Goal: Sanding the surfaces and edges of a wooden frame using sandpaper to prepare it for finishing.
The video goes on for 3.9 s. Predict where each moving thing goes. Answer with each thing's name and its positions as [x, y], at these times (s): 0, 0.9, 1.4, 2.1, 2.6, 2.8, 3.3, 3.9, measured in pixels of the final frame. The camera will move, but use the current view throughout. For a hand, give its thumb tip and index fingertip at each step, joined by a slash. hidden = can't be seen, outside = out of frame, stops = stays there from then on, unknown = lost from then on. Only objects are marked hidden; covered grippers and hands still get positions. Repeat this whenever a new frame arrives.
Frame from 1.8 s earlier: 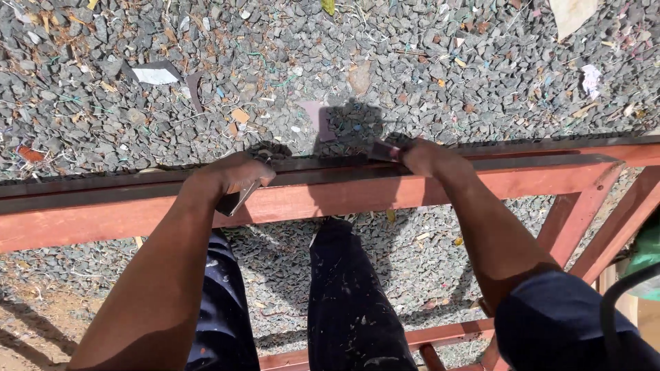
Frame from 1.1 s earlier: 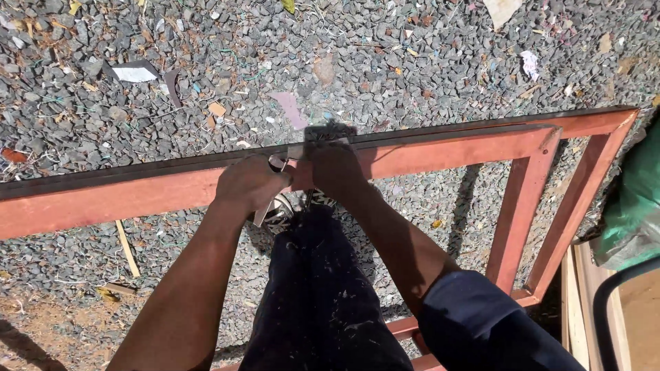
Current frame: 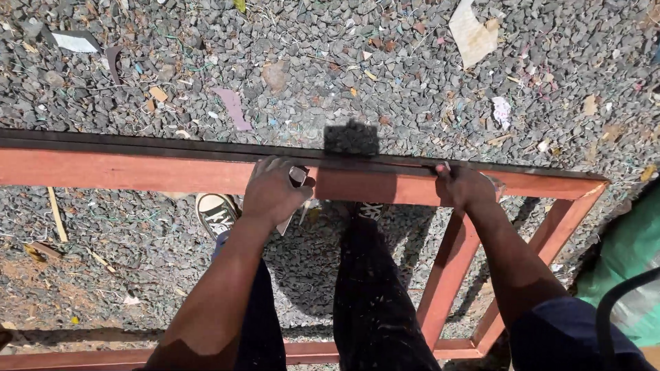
small folded sandpaper piece: [437, 168] [239, 143] [327, 151] [340, 150] [428, 163] [290, 149] [455, 171] [524, 185]
larger dark sandpaper sheet: [295, 191] [196, 166] [184, 168] [265, 164] [293, 172] [298, 169] [306, 169] [344, 176]
left hand: [313, 192]/[294, 170] [218, 156]/[214, 159] [199, 158]/[197, 157] [281, 153]/[278, 164] [310, 160]/[306, 170] [289, 149]/[289, 151] [298, 149]/[305, 153] [371, 170]/[348, 177]
right hand: [442, 168]/[453, 182] [238, 150]/[249, 161] [324, 153]/[334, 164] [337, 154]/[345, 161] [409, 157]/[415, 166] [315, 153]/[315, 158] [455, 176]/[457, 177] [520, 199]/[515, 182]

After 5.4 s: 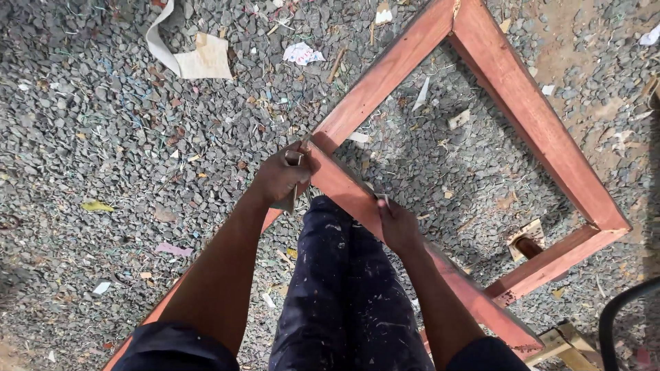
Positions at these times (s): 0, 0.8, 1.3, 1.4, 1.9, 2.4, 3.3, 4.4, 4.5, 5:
small folded sandpaper piece: [379, 196] [352, 157] [335, 56] [347, 51] [302, 134] [316, 112] [408, 12] [332, 109] [396, 24] [415, 2]
larger dark sandpaper sheet: [291, 175] [295, 163] [299, 131] [328, 123] [375, 145] [366, 139] [359, 130] [352, 128] [355, 125] [415, 111]
left hand: [307, 180]/[304, 146] [313, 165]/[310, 145] [308, 127]/[310, 132] [346, 118]/[338, 130] [373, 147]/[382, 146] [362, 146]/[371, 144] [348, 129]/[357, 128] [353, 124]/[358, 123] [359, 121]/[364, 117] [417, 101]/[413, 108]
right hand: [383, 199]/[385, 197] [347, 153]/[353, 156] [343, 63]/[332, 55] [359, 60]/[348, 57] [300, 131]/[327, 130] [306, 105]/[332, 112] [404, 9]/[433, 14] [346, 108]/[346, 102] [397, 32]/[420, 28] [411, 21]/[426, 21]

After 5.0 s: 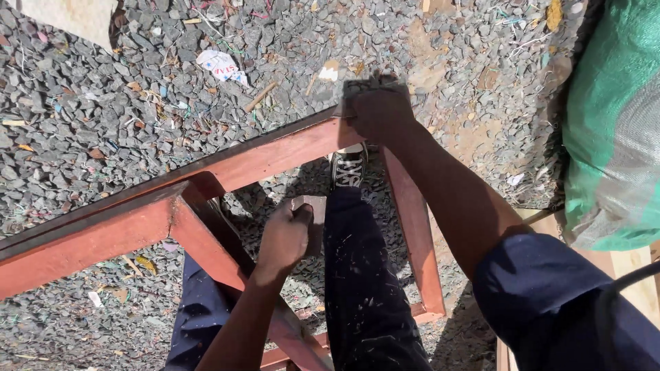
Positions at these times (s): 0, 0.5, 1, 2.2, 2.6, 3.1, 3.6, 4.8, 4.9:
small folded sandpaper piece: [356, 93] [425, 186] [414, 129] [271, 124] [289, 117] [397, 71] [379, 81] [371, 91] [375, 90]
larger dark sandpaper sheet: [309, 212] [346, 146] [330, 145] [258, 165] [269, 155] [431, 146] [351, 144] stops
left hand: [312, 209]/[311, 203] [355, 146]/[347, 149] [339, 142]/[329, 141] [250, 161]/[251, 168] [264, 152]/[268, 165] [423, 142]/[426, 138] [323, 148]/[331, 142] [321, 146]/[327, 136] [321, 143]/[327, 135]
right hand: [344, 110]/[360, 113] [423, 182]/[419, 181] [413, 128]/[402, 136] [261, 131]/[289, 145] [281, 117]/[294, 114] [397, 77]/[398, 81] [387, 94]/[405, 101] [370, 97]/[387, 107] [389, 109]/[405, 118]

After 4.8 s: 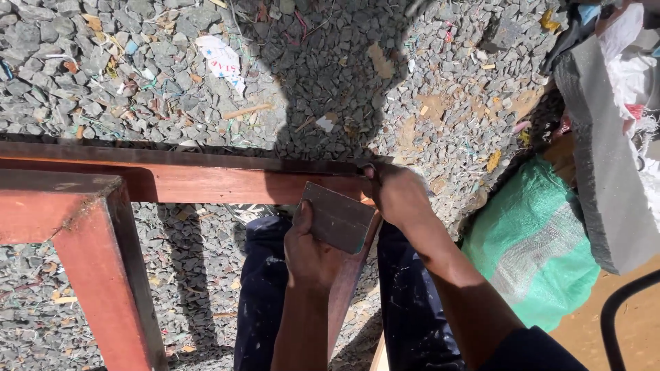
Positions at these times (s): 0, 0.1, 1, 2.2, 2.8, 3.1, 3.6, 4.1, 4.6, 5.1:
small folded sandpaper piece: [368, 169] [371, 169] [317, 161] [383, 164] [370, 163] [377, 163] [378, 165] [347, 165] [376, 162] [383, 166]
larger dark sandpaper sheet: [336, 217] [339, 215] [320, 222] [332, 220] [334, 227] stops
left hand: [308, 203]/[316, 194] [310, 200]/[317, 194] [292, 205]/[303, 207] [301, 203]/[322, 202] [299, 200]/[314, 211] [301, 202]/[313, 209] [300, 201]/[315, 212] [301, 195]/[316, 208] [301, 200]/[316, 213] [299, 202]/[316, 215]
right hand: [367, 176]/[374, 188] [378, 193]/[386, 205] [324, 162]/[321, 156] [396, 182]/[381, 177] [374, 172]/[371, 183] [386, 169]/[399, 190] [380, 179]/[384, 185] [352, 174]/[348, 170] [385, 177]/[379, 165] [397, 183]/[389, 175]

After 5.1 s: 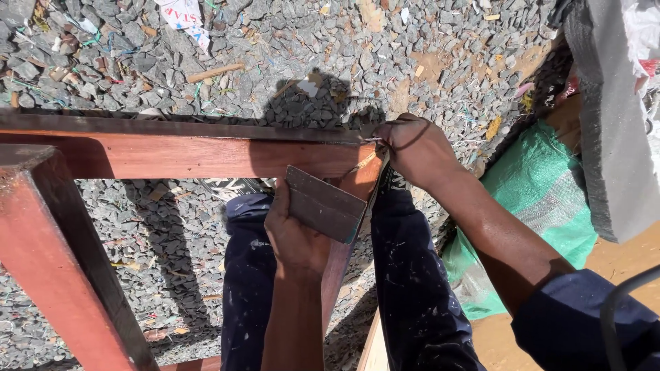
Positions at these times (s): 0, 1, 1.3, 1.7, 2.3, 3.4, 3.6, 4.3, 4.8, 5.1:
small folded sandpaper piece: [375, 136] [262, 131] [404, 146] [386, 135] [302, 126] [397, 112] [397, 155] [377, 139] [343, 230] [345, 237]
larger dark sandpaper sheet: [325, 204] [317, 210] [317, 207] [322, 206] [327, 208] [314, 167] [338, 156] [368, 175] [362, 179] [356, 179]
left hand: [280, 177]/[299, 190] [275, 170]/[294, 185] [276, 174]/[289, 192] [284, 175]/[301, 184] [329, 217]/[324, 224] [339, 180]/[315, 157] [346, 154]/[327, 136] [377, 196]/[368, 136] [367, 197]/[366, 144] [356, 202]/[359, 142]
right hand: [392, 153]/[382, 145] [266, 135]/[267, 136] [393, 142]/[396, 150] [384, 140]/[379, 142] [309, 136]/[305, 127] [406, 115]/[393, 134] [405, 163]/[396, 162] [377, 147]/[357, 159] [329, 244]/[346, 226] [352, 233]/[340, 226]

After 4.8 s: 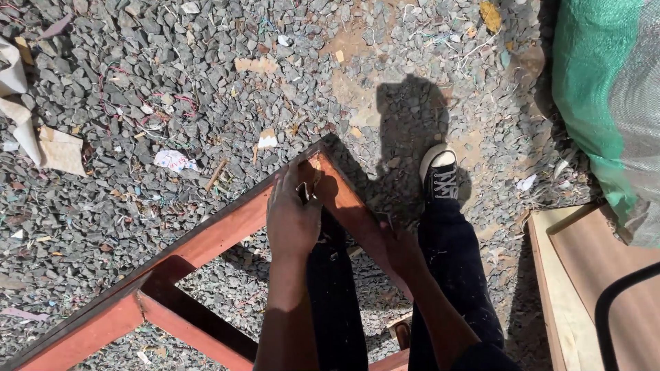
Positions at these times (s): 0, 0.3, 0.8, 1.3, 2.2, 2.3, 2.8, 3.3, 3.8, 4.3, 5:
small folded sandpaper piece: [386, 221] [383, 228] [366, 200] [344, 176] [323, 140] [324, 141] [346, 169] [333, 148] [348, 164] [333, 137] [373, 201]
larger dark sandpaper sheet: [304, 193] [314, 191] [316, 186] [313, 183] [317, 183] [316, 183] [319, 182] stops
left hand: [313, 205]/[294, 164] [321, 209]/[301, 161] [320, 201]/[305, 152] [322, 199]/[307, 153] [330, 195]/[313, 152] [332, 194]/[316, 151] [329, 199]/[309, 150] [335, 197]/[310, 151] [337, 195]/[308, 150] [338, 193]/[309, 148] [331, 202]/[312, 151]
right hand: [382, 238]/[384, 216] [381, 223]/[378, 219] [368, 195]/[358, 197] [340, 175]/[342, 194] [329, 148]/[324, 165] [327, 145]/[321, 165] [341, 168]/[336, 180] [333, 156]/[323, 159] [346, 166]/[340, 176] [329, 146]/[329, 157] [375, 200]/[368, 204]

